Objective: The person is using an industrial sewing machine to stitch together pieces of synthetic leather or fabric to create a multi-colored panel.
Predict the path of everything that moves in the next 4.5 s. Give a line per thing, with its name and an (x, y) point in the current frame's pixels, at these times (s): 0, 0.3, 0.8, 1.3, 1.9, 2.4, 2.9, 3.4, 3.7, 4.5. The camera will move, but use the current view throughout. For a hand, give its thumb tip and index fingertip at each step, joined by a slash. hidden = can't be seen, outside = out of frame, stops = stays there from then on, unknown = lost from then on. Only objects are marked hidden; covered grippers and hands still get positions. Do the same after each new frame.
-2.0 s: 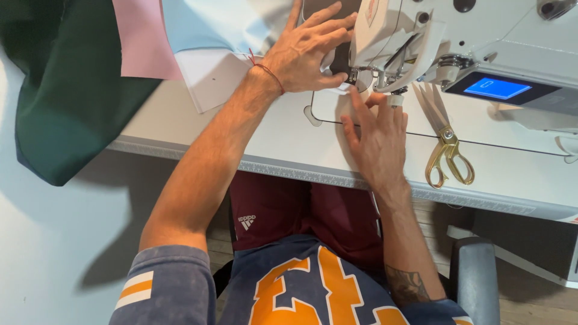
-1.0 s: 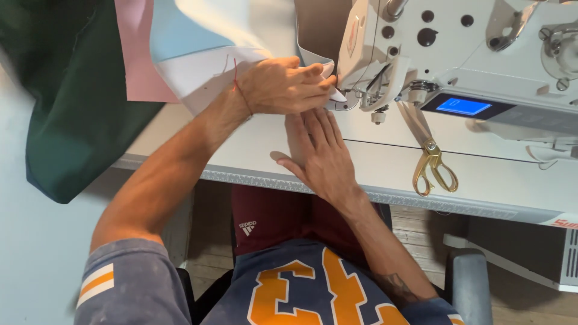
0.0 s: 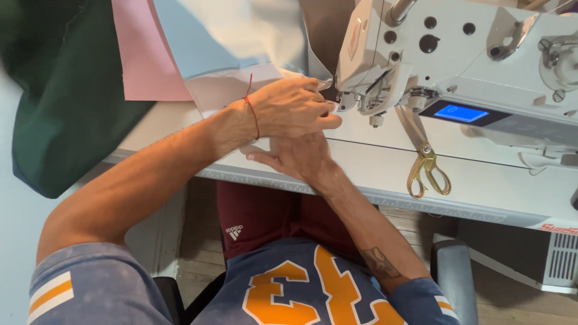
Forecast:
left hand: (319, 122)/(321, 119) (323, 129)/(326, 124) (326, 133)/(329, 127) (329, 133)/(330, 129) (332, 134)/(335, 127) (333, 132)/(336, 124) (331, 126)/(335, 118) (328, 111)/(342, 93) (328, 108)/(331, 105) (327, 116)/(333, 109)
right hand: (251, 159)/(272, 117) (253, 160)/(269, 118) (253, 154)/(267, 114) (254, 153)/(267, 115) (258, 154)/(275, 114) (258, 152)/(274, 112) (258, 149)/(272, 113) (257, 147)/(268, 114) (281, 192)/(280, 154) (384, 104)/(401, 84)

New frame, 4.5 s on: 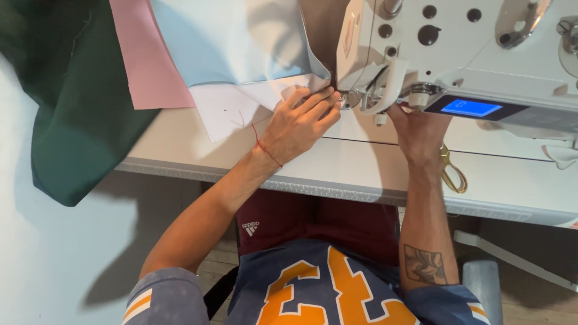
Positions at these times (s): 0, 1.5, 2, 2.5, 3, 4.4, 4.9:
blue, white and pink stitched fabric panel: (228, 41) (229, 43) (226, 43) (229, 39) (234, 32) (242, 194) (255, 187)
left hand: (327, 113)/(332, 106) (325, 113)/(332, 103) (323, 116)/(330, 107) (170, 66)/(163, 51) (157, 56)/(129, 32) (270, 194)/(277, 181) (263, 92)/(269, 83)

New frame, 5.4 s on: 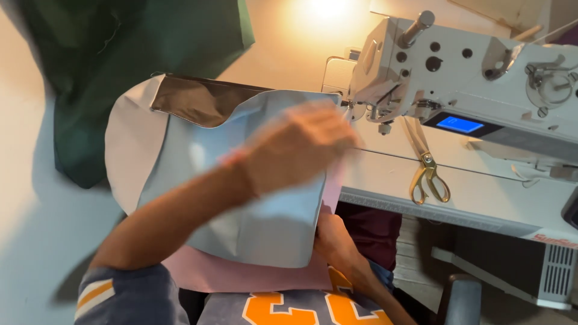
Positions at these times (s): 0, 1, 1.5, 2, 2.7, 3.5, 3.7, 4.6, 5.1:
blue, white and pink stitched fabric panel: (237, 181) (233, 180) (227, 177) (223, 171) (219, 164) (221, 159) (222, 158) (216, 157) (215, 156)
left hand: (331, 150)/(336, 145) (331, 153)/(340, 114) (330, 161)/(342, 120) (325, 161)/(337, 130) (326, 178)/(336, 126) (325, 167)/(341, 118) stops
right hand: (307, 234)/(305, 227) (325, 224)/(319, 230) (324, 222)/(314, 226) (320, 226)/(311, 223) (314, 229)/(312, 226) (312, 237)/(312, 240) (312, 237)/(313, 244) (310, 235)/(309, 242) (307, 235)/(306, 239)

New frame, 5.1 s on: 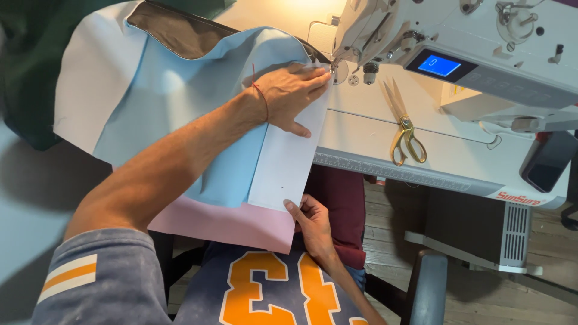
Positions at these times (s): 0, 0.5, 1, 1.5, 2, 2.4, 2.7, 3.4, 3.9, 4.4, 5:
blue, white and pink stitched fabric panel: (194, 122) (193, 124) (195, 117) (200, 115) (203, 111) (206, 109) (207, 107) (209, 102) (211, 105) (210, 105) (212, 95)
left hand: (304, 137)/(323, 82) (317, 115)/(322, 88) (317, 107)/(322, 78) (317, 106)/(324, 76) (318, 102)/(327, 69) (320, 100)/(330, 66) (321, 98)/(332, 64) (311, 106)/(314, 79) (312, 115)/(322, 79) (312, 112)/(321, 78) (315, 109)/(326, 71)
right hand: (289, 203)/(289, 209) (291, 201)/(290, 210) (294, 199)/(291, 207) (295, 197)/(291, 205) (298, 196)/(296, 207) (299, 195)/(296, 204) (298, 194)/(296, 203) (301, 192)/(303, 202) (304, 190)/(305, 202) (304, 189)/(304, 198) (303, 182)/(301, 188)

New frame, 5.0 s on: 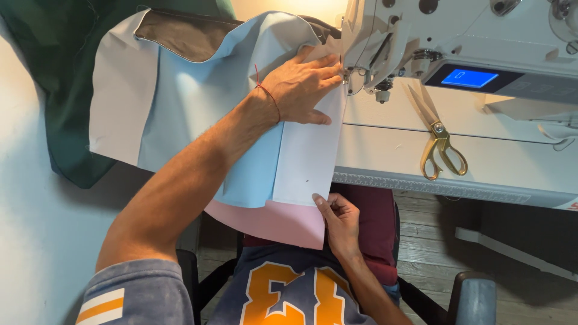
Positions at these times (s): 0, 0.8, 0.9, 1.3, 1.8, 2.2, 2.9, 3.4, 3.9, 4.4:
blue, white and pink stitched fabric panel: (219, 119) (216, 104) (217, 103) (218, 97) (217, 89) (219, 89) (215, 98) stops
left hand: (325, 123)/(334, 81) (330, 113)/(337, 63) (331, 112)/(339, 61) (336, 103)/(344, 55) (340, 96)/(344, 53) (342, 96)/(345, 53) (341, 103)/(350, 58) (342, 134)/(345, 68) (332, 145)/(343, 69) (321, 186)/(342, 136)
right hand: (318, 199)/(316, 205) (320, 190)/(317, 194) (322, 189)/(319, 195) (323, 186)/(319, 192) (320, 187)/(316, 188) (318, 193)/(316, 191) (339, 190)/(334, 182) (339, 198)/(341, 196) (331, 201)/(345, 178) (333, 199)/(341, 179)

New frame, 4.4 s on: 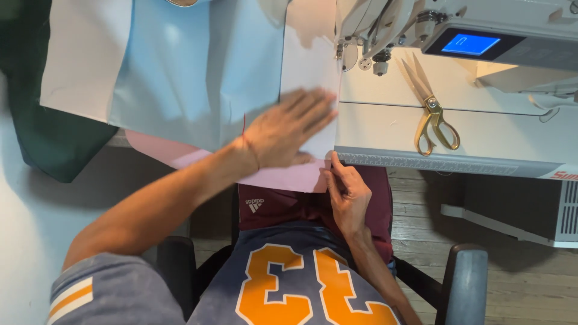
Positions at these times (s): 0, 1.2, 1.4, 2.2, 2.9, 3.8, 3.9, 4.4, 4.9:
blue, white and pink stitched fabric panel: (201, 67) (205, 70) (201, 66) (205, 61) (204, 55) (201, 40) (200, 41) (195, 33) (198, 38)
left hand: (314, 160)/(334, 107) (305, 190)/(315, 152) (319, 159)/(314, 139) (332, 72)/(343, 34) (334, 65)/(342, 28) (335, 71)/(332, 14) (336, 72)/(332, 12) (338, 2)/outside outside
right hand: (326, 173)/(333, 153) (328, 162)/(327, 153) (326, 158)/(327, 156) (328, 156)/(325, 153) (327, 155)/(326, 149) (324, 163)/(328, 131) (325, 162)/(328, 130) (316, 173)/(333, 130) (316, 175)/(329, 128)

